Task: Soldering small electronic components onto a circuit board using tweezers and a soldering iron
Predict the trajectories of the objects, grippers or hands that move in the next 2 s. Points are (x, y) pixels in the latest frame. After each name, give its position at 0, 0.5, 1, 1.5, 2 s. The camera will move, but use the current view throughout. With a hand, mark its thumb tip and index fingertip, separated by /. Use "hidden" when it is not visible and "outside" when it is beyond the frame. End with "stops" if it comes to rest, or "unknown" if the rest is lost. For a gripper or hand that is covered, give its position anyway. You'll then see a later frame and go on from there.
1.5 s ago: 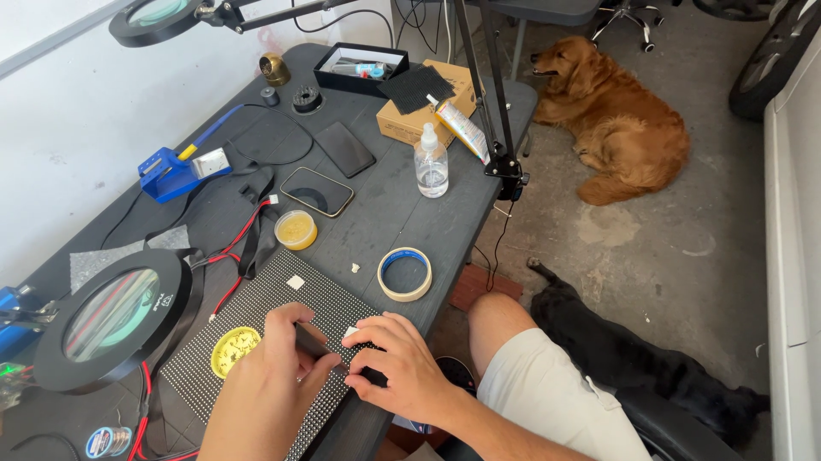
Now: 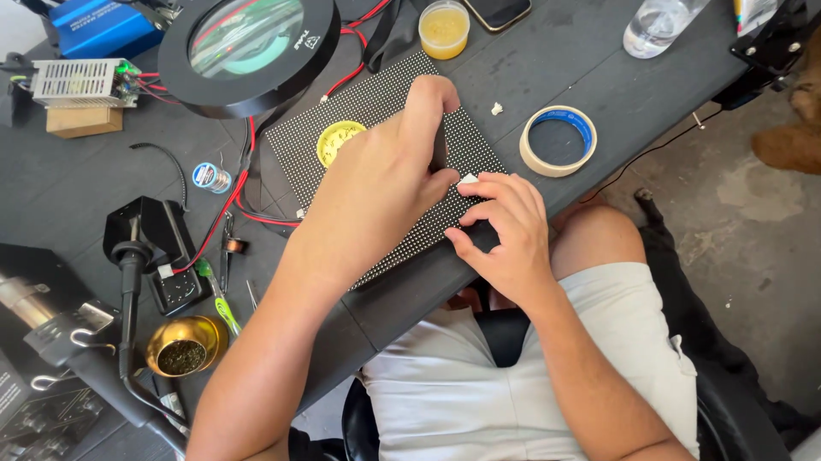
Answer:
dark smartphone: (439, 149) (441, 150) (443, 152) (453, 156) (452, 162)
left hand: (435, 178)/(445, 116) (432, 179)/(444, 123) (435, 180)/(448, 123) (453, 188)/(457, 124) (461, 196)/(459, 136)
right hand: (449, 224)/(467, 225) (443, 230)/(466, 223) (443, 230)/(466, 224) (448, 235)/(476, 228) (461, 244)/(478, 211)

